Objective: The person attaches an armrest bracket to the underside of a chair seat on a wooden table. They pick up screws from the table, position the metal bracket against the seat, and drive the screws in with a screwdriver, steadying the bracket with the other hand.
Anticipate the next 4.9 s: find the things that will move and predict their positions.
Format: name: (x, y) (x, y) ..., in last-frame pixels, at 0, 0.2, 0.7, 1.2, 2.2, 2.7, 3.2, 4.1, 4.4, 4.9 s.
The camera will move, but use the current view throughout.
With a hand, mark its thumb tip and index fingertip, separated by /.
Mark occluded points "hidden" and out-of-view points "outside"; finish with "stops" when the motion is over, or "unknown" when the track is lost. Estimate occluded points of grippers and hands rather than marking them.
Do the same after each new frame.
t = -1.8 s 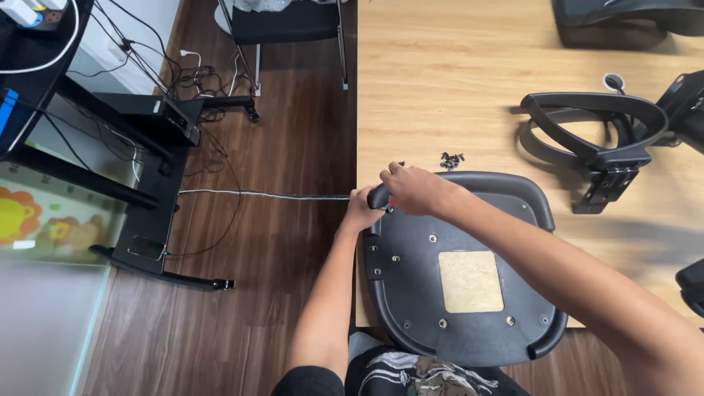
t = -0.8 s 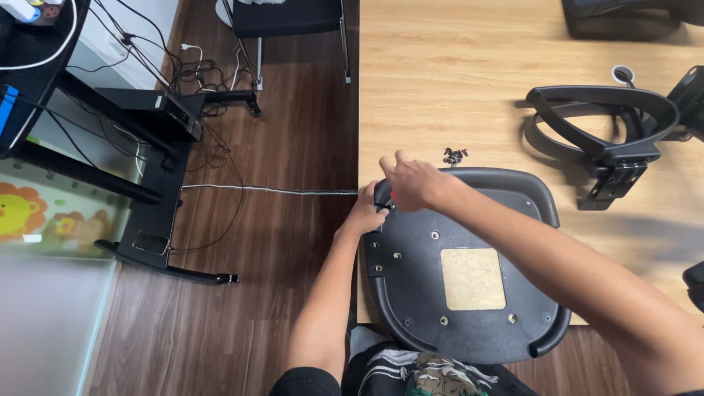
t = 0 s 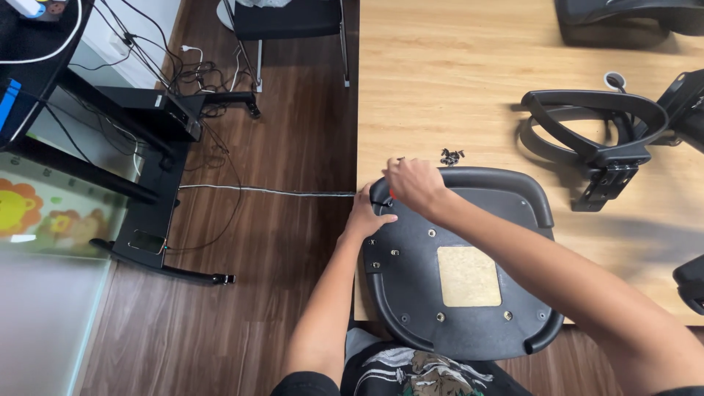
right hand: (384, 174)/(401, 172) (396, 191)/(387, 161) (397, 192)/(387, 163) (391, 193)/(385, 169) (400, 194)/(391, 177) (391, 192)/(387, 175) (388, 192)/(384, 176) (389, 193)/(386, 169) (390, 182)/(397, 180) (385, 191)/(398, 180)

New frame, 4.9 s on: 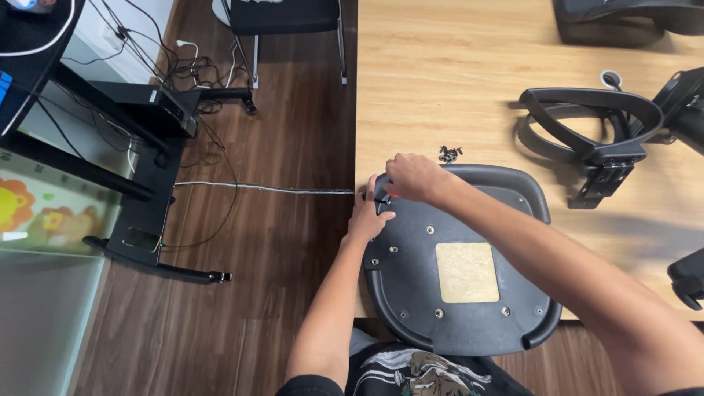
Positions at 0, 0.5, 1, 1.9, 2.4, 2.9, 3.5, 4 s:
orange and blue screwdriver: (393, 195) (408, 181) (423, 167) (480, 142) (480, 141) (488, 141) (487, 171) (499, 195)
small black screw: hidden hidden hidden hidden hidden (449, 142) (447, 144) (448, 158)
left hand: (394, 214)/(372, 173) (392, 215)/(372, 174) (395, 209)/(368, 175) (422, 161)/(422, 159) (418, 159)/(420, 158) (452, 142)/(449, 142) (445, 149)/(448, 141) (446, 162)/(451, 155)
right hand: (388, 189)/(401, 178) (382, 180)/(391, 179) (427, 155)/(443, 156) (474, 155)/(475, 156) (475, 153)/(475, 153) (481, 154)/(481, 155) (483, 183)/(485, 179) (497, 208)/(503, 198)

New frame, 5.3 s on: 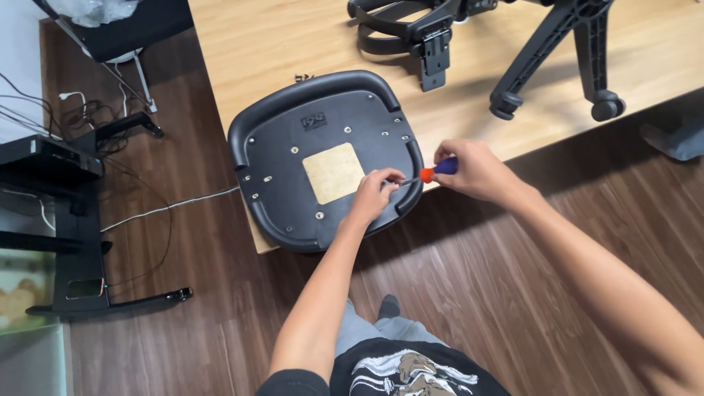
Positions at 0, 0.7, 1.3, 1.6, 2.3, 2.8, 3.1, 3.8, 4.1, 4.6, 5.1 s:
left hand: (397, 188)/(401, 176) (405, 185)/(405, 176) (403, 192)/(405, 169) (409, 200)/(401, 168) (408, 202)/(399, 170) (408, 202)/(399, 168) (408, 202)/(399, 170) (415, 212)/(401, 169) (405, 206)/(401, 168) stops
right hand: (436, 179)/(441, 161) (413, 174)/(415, 149) (418, 174)/(416, 156) (412, 156)/(429, 147) (418, 158)/(421, 145) (414, 164)/(426, 150) (419, 169)/(426, 147) (430, 169)/(421, 148) (421, 160)/(439, 148) (406, 161)/(423, 153) (413, 151)/(427, 151)

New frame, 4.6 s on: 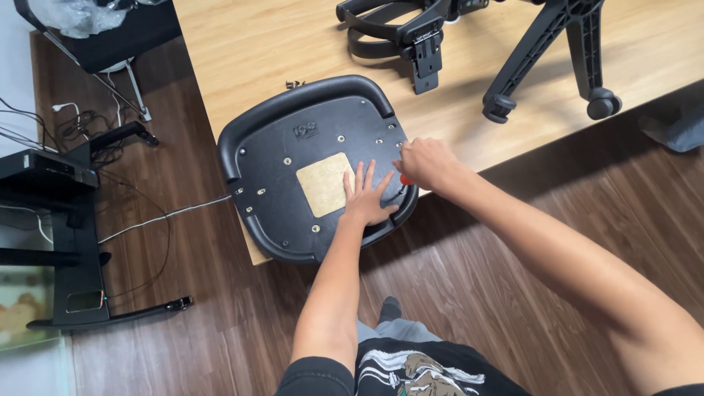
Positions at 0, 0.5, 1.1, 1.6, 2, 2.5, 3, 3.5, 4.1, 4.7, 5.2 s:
right hand: (395, 166)/(413, 157) (402, 156)/(416, 156) (408, 169)/(423, 148) (399, 170)/(419, 156) (400, 160)/(417, 164) (405, 161)/(424, 162) (405, 160)/(425, 163) (395, 166)/(411, 165) (399, 179)/(416, 170) (404, 180)/(414, 165) (405, 175)/(415, 169)

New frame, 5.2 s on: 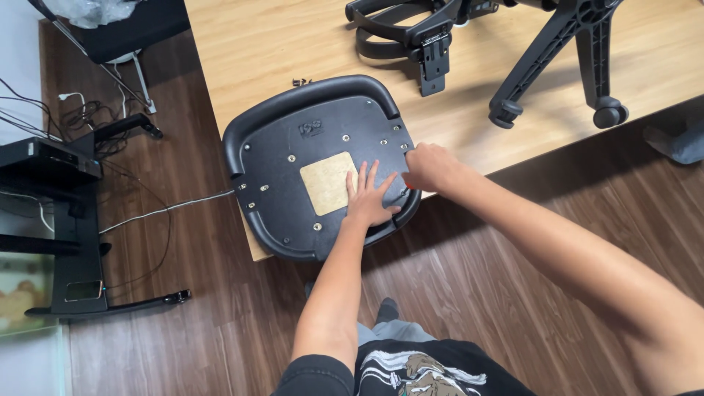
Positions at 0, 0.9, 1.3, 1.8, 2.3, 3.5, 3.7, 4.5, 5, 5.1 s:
orange and blue screwdriver: (409, 185) (407, 182) (406, 172) (365, 87) (334, 87) (306, 111) (306, 112) (317, 108) (318, 63) (318, 65)
small black screw: (403, 195) (400, 192) (410, 181) stops
left hand: (398, 212)/(395, 173) (397, 213)/(394, 173) (397, 212)/(395, 173) (318, 112)/(307, 91) (322, 111)/(300, 109) (317, 121)/(298, 109) (317, 120)/(298, 108) (319, 121)/(299, 109) (325, 109)/(305, 95) (327, 110)/(305, 94)
right hand: (408, 175)/(418, 170) (410, 180)/(415, 172) (410, 170)/(415, 159) (373, 93)/(382, 83) (337, 93)/(345, 90) (315, 113)/(310, 109) (316, 113)/(311, 109) (324, 113)/(320, 107) (317, 72)/(321, 69) (316, 77)/(321, 74)

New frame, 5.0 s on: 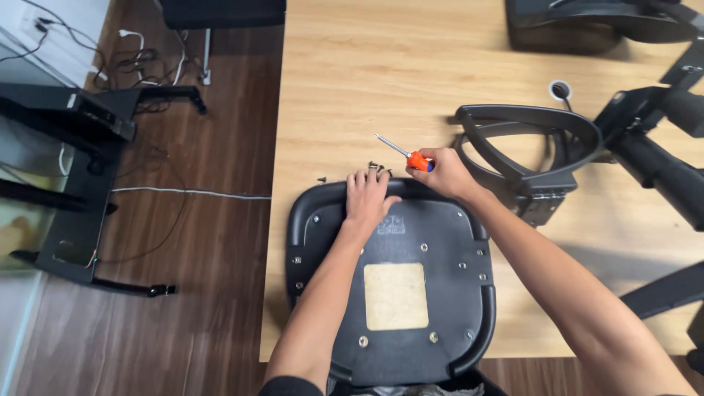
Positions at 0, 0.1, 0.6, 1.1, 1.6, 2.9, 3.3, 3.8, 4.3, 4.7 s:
orange and blue screwdriver: (415, 161) (414, 167) (389, 204) (380, 279) (386, 349) (363, 361) (354, 359) (354, 351) (363, 343) (364, 345)
small black screw: hidden hidden (374, 215) (349, 297) (349, 334) (359, 323) (358, 327) (357, 324) (347, 351) (350, 349)
left hand: (399, 198)/(384, 175) (400, 200)/(385, 174) (372, 218)/(376, 206) (344, 305)/(348, 294) (344, 336)/(348, 328) (359, 329)/(362, 321) (355, 330)/(361, 323) (351, 323)/(362, 319) (353, 351)/(363, 326) (357, 345)/(371, 299)
right hand: (410, 171)/(415, 166) (407, 180)/(413, 174) (374, 219)/(378, 216) (382, 299)/(381, 276) (392, 360)/(397, 344) (369, 374)/(367, 355) (363, 373)/(356, 359) (356, 349)/(358, 331) (373, 346)/(373, 326) (361, 339)/(384, 331)

